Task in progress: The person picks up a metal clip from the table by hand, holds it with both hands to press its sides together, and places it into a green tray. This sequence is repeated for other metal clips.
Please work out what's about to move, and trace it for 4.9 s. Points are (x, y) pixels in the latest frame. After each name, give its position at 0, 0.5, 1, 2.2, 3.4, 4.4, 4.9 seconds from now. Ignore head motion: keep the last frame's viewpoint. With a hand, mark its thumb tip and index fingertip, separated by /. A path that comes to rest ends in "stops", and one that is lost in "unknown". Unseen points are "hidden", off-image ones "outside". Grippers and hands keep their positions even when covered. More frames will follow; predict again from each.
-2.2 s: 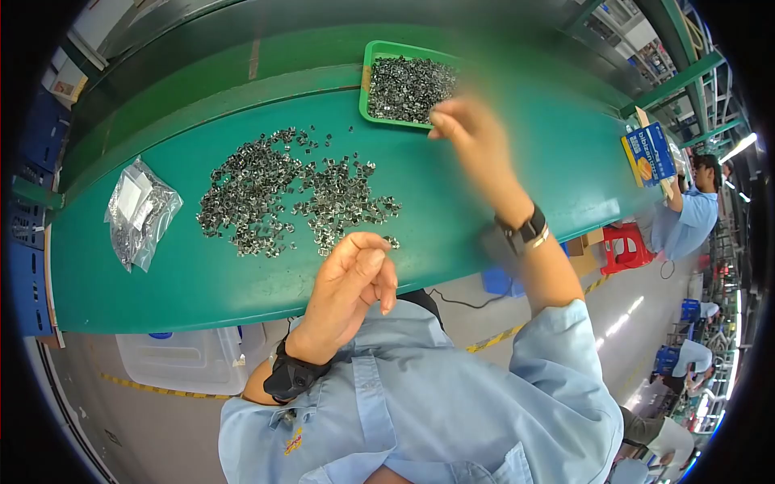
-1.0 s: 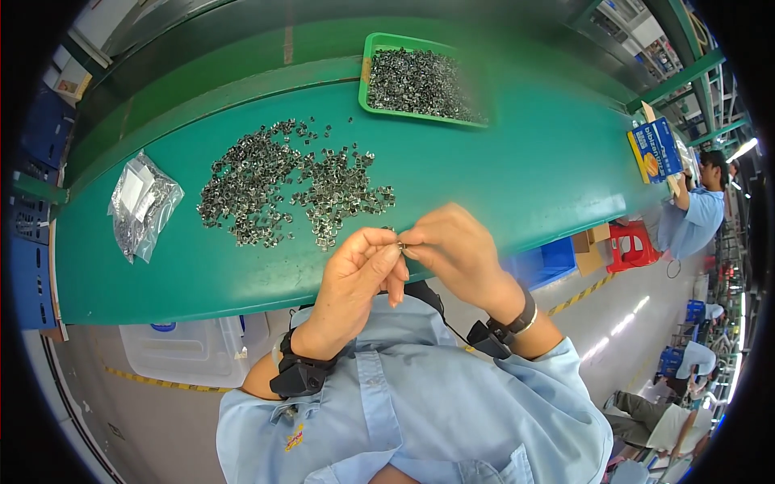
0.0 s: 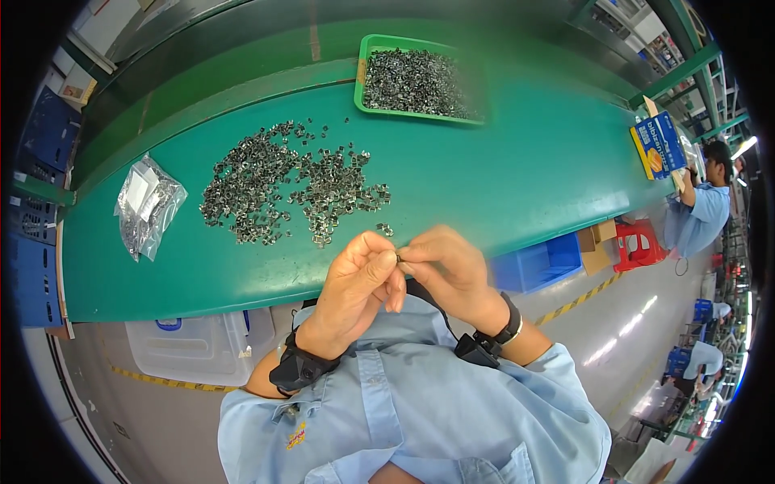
small metal clip: hidden hidden hidden hidden (388, 235) (395, 253) (397, 252)
left hand: (385, 248)/(391, 257) (384, 247)/(394, 257) (385, 252)/(396, 257) (352, 233)/(366, 229) (374, 232)/(390, 236) (381, 246)/(385, 255) (387, 248)/(391, 255)
right hand: (403, 265)/(408, 254) (407, 262)/(411, 255) (406, 268)/(410, 262) (427, 92)/(426, 87) (396, 243)/(396, 231) (396, 261)/(401, 250) (400, 259)/(405, 253)

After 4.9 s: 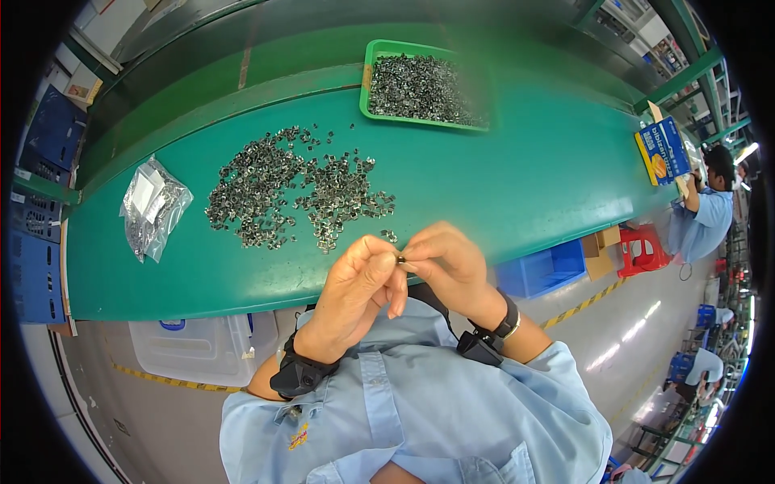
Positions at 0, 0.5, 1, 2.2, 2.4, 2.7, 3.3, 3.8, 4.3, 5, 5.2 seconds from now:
small metal clip: hidden hidden hidden (391, 199) (395, 201) (394, 227) (390, 251) stops
left hand: (390, 255)/(395, 261) (383, 259)/(390, 266) (383, 254)/(392, 261) (354, 245)/(369, 239) (360, 244)/(374, 238) (376, 239)/(386, 233) (378, 247)/(393, 254) (374, 245)/(386, 257) (372, 242)/(389, 254) (373, 242)/(389, 251) (380, 244)/(388, 252)
right hand: (403, 265)/(409, 259) (404, 270)/(410, 264) (406, 267)/(408, 260) (416, 181)/(411, 167) (409, 207)/(404, 192) (407, 236)/(407, 220) (401, 258)/(402, 245) stops

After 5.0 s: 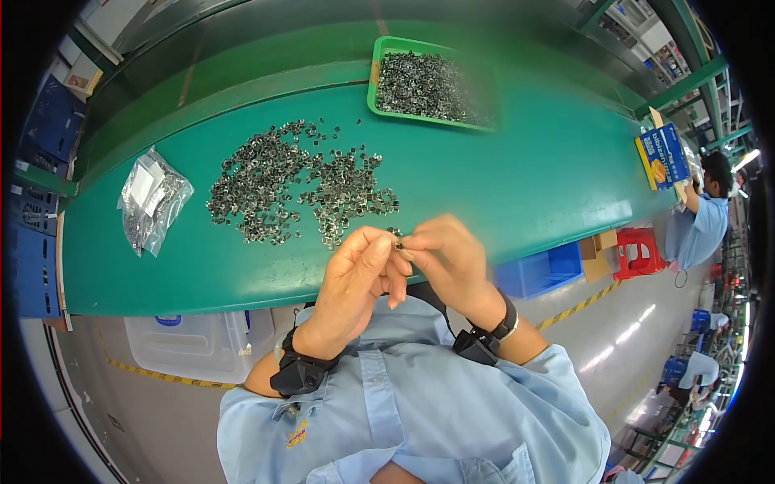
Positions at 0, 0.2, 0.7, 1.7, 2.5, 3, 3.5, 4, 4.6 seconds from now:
small metal clip: (398, 246) (401, 250) (405, 258) (410, 268) (411, 254) (408, 255) hidden hidden hidden
small metal clip: hidden hidden hidden hidden hidden hidden hidden (398, 204) (400, 230)
left hand: (381, 239)/(396, 249) (387, 242)/(395, 249) (389, 251)/(395, 261) (395, 258)/(400, 266) (395, 248)/(403, 255) (391, 243)/(399, 255) (377, 235)/(390, 237) (359, 234)/(371, 231) (384, 229)/(397, 231)
right hand: (405, 251)/(410, 242) (404, 254)/(409, 244) (409, 265)/(412, 255) (412, 271)/(417, 264) (412, 260)/(418, 256) (407, 260)/(414, 253) (437, 175)/(439, 171) (416, 202)/(412, 191) (413, 234)/(411, 221)

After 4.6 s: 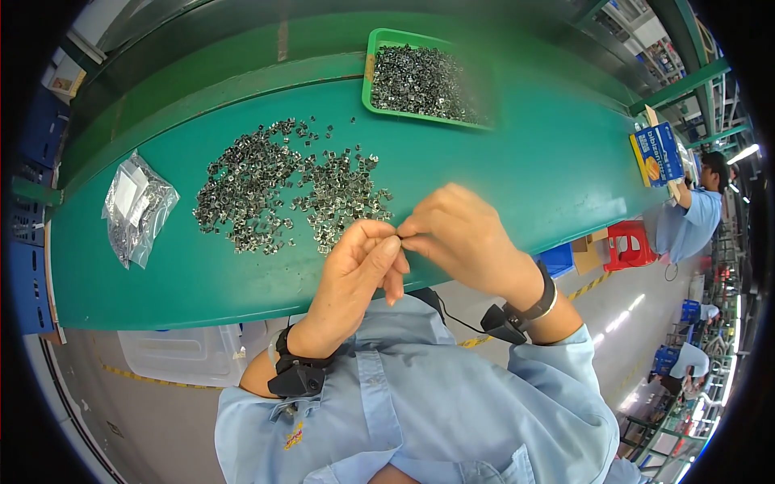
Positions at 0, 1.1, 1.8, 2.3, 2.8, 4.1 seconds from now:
small metal clip: (400, 237) (415, 278) (421, 276) (415, 278) (417, 262) hidden
left hand: (383, 238)/(396, 237) (401, 269)/(404, 277) (400, 269)/(411, 273) (401, 270)/(403, 276) (397, 255)/(408, 264) (381, 243)/(388, 235)
right hand: (414, 240)/(412, 228) (417, 282)/(424, 271) (422, 277)/(431, 270) (415, 281)/(422, 276) (418, 267)/(423, 260) (421, 243)/(423, 231)

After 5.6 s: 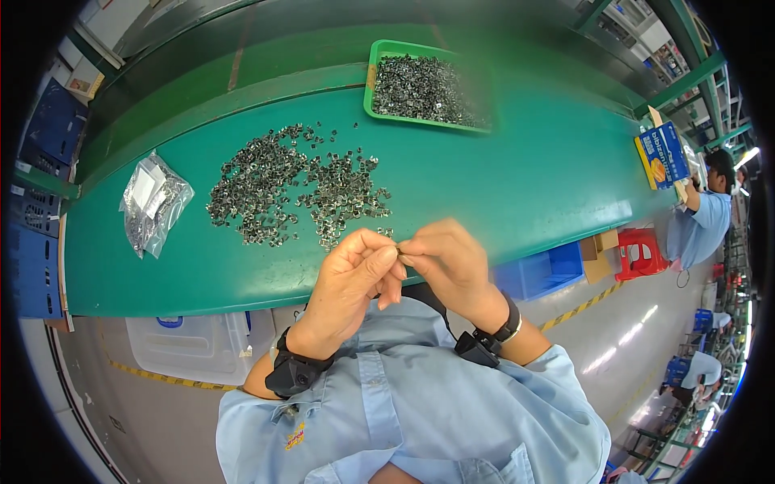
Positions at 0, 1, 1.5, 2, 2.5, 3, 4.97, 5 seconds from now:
left hand: (386, 247)/(392, 254) (387, 248)/(396, 257) (386, 256)/(393, 261) (390, 252)/(397, 262) (386, 247)/(399, 254) (365, 245)/(379, 247) (386, 237)/(397, 243) (385, 237)/(396, 245)
right hand: (405, 258)/(408, 245) (409, 262)/(414, 252) (407, 269)/(412, 262) (407, 265)/(415, 256) (416, 249)/(422, 243) (425, 155)/(425, 143) (409, 251)/(412, 238) (409, 252)/(411, 239)

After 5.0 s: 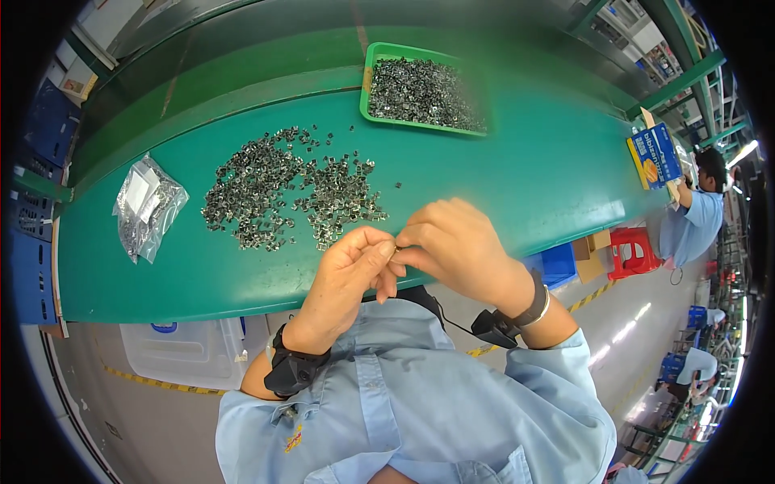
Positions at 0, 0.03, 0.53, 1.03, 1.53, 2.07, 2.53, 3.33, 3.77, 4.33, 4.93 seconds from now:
small metal clip: (396, 249) (396, 249) (393, 249) (396, 259) (405, 261) (402, 270) (404, 263) hidden hidden hidden hidden
small metal clip: (398, 185) (398, 185) (398, 185) (398, 185) (398, 185) (398, 185) (398, 185) (398, 185) (395, 182) (389, 250) (396, 262)
left hand: (384, 241)/(394, 246) (383, 241)/(394, 248) (380, 247)/(391, 250) (383, 253)/(386, 262) (393, 259)/(396, 266) (385, 261)/(393, 270) (393, 256)/(397, 266) (367, 240)/(379, 239) (364, 241)/(377, 240) (378, 249)/(392, 248) (382, 253)/(391, 259)
right hand: (406, 254)/(410, 242) (406, 256)/(408, 243) (404, 259)/(406, 248) (403, 268)/(406, 258) (410, 268)/(413, 258) (407, 273)/(410, 264) (406, 268)/(412, 262) (447, 122)/(448, 119) (410, 195)/(406, 183) (401, 261)/(404, 247) (403, 266)/(404, 254)

